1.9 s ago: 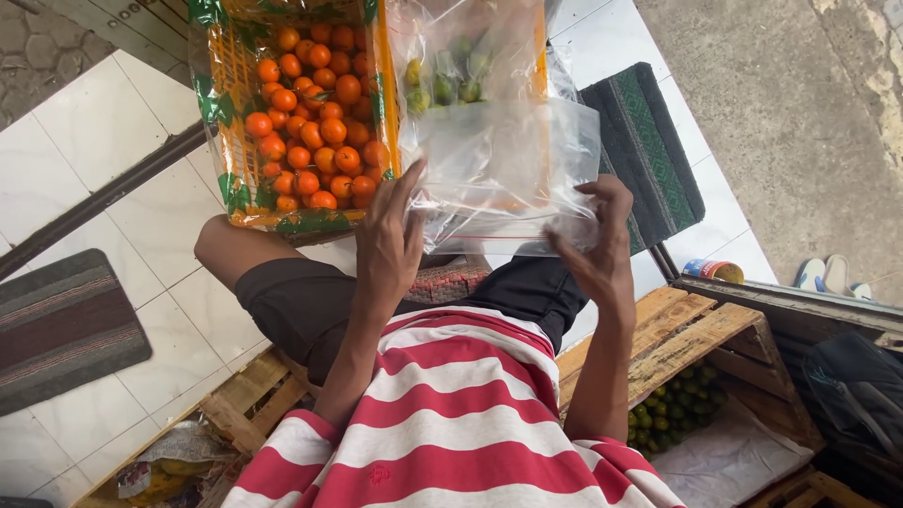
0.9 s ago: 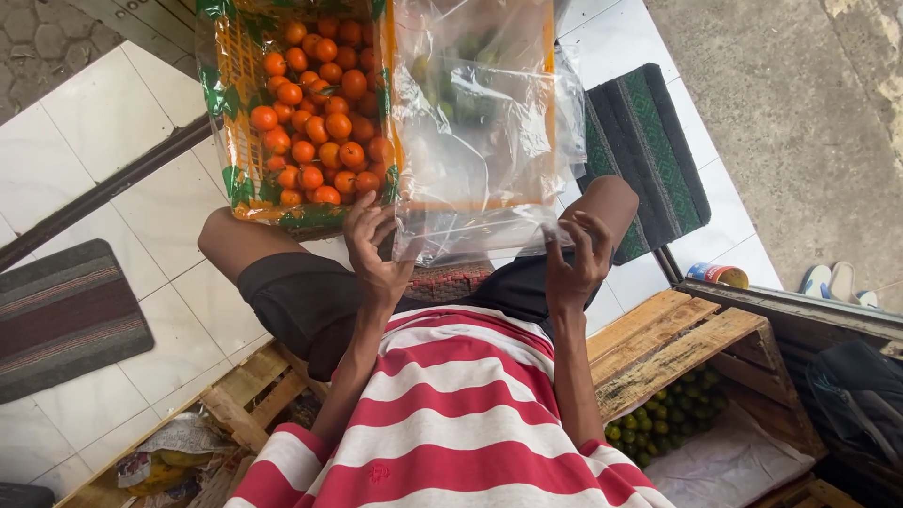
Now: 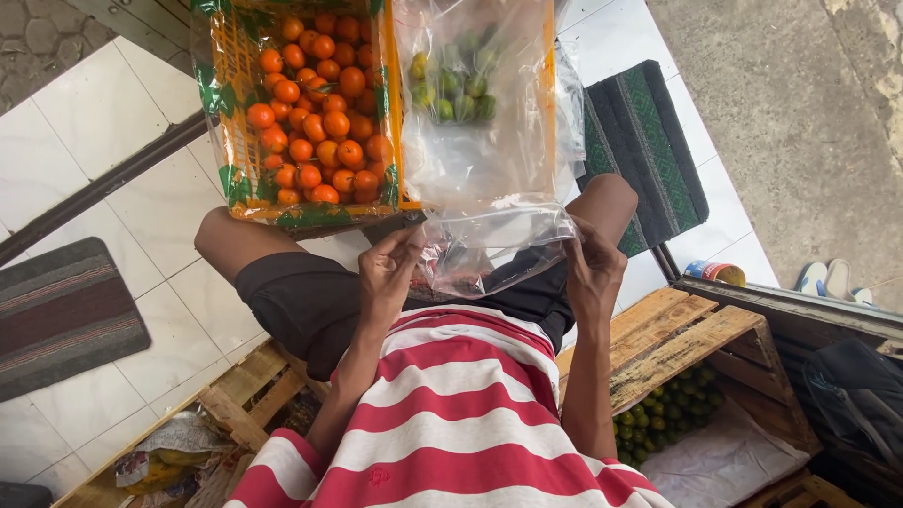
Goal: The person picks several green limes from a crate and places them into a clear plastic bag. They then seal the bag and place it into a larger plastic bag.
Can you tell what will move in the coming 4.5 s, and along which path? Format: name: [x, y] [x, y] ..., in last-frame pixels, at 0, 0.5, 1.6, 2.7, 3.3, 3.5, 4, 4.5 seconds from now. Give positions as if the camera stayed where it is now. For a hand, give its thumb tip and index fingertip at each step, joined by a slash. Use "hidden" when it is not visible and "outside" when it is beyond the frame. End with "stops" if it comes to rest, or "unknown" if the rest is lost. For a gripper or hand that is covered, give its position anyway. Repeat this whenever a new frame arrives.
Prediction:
clear plastic bag: [494, 247] [482, 266] [499, 244] [474, 242] [488, 216] [487, 218] [492, 227] [480, 245]
left hand: [420, 239]/[424, 227] [398, 227]/[398, 243] [394, 212]/[414, 208] [420, 275]/[374, 213] [428, 222]/[399, 191] [423, 218]/[404, 183] [431, 236]/[412, 196] [408, 219]/[421, 221]
right hand: [566, 227]/[561, 215] [566, 262]/[549, 257] [593, 239]/[587, 224] [528, 291]/[581, 211] [575, 213]/[599, 190] [572, 211]/[577, 199] [581, 213]/[581, 206] [556, 222]/[543, 235]

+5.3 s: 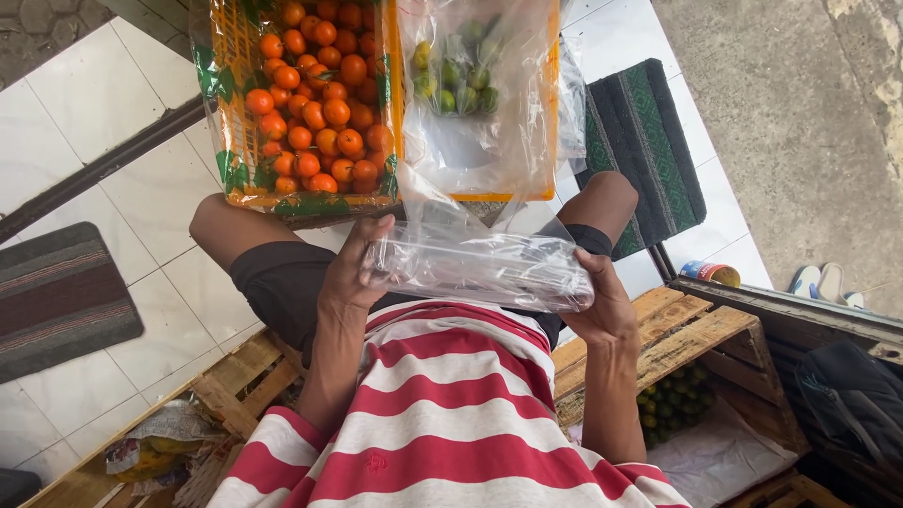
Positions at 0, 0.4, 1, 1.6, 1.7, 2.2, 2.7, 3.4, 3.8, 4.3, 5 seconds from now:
clear plastic bag: [480, 261] [491, 240] [491, 229] [492, 213] [489, 208] [482, 175] [491, 187] [481, 217] [476, 237] [483, 240] [488, 248]
left hand: [389, 222]/[373, 263] [381, 187]/[393, 227] [377, 188]/[378, 222] [429, 227]/[405, 206] [421, 218]/[402, 201] [425, 197]/[395, 165] [421, 196]/[404, 172] [389, 201]/[400, 199] [383, 211]/[386, 226] [350, 194]/[355, 257] [375, 221]/[367, 255]
right hand: [581, 252]/[549, 250] [597, 256]/[577, 224] [607, 236]/[597, 236] [560, 223]/[597, 196] [551, 219]/[588, 195] [569, 204]/[573, 179] [551, 198]/[593, 168] [563, 231]/[563, 204] [574, 233]/[559, 230] [600, 238]/[575, 237] [600, 231]/[585, 228]

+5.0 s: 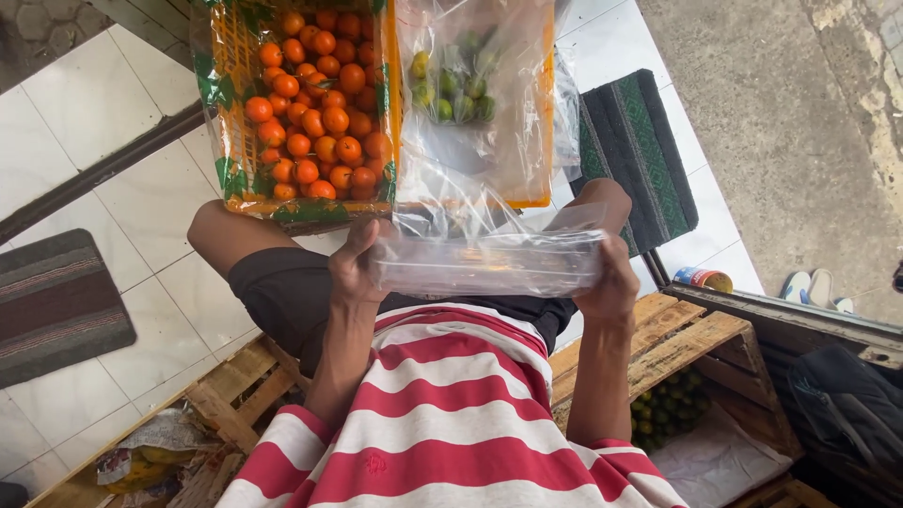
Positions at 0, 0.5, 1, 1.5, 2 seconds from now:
clear plastic bag: [487, 254] [456, 259] [458, 254] [445, 224] [485, 216]
left hand: [375, 228]/[367, 261] [380, 260]/[356, 286] [378, 270]/[351, 288] [379, 245]/[357, 209] [424, 233]/[389, 180]
right hand: [597, 237]/[582, 234] [547, 226]/[526, 247] [582, 207]/[563, 217] [526, 267]/[574, 195] [574, 215]/[585, 187]

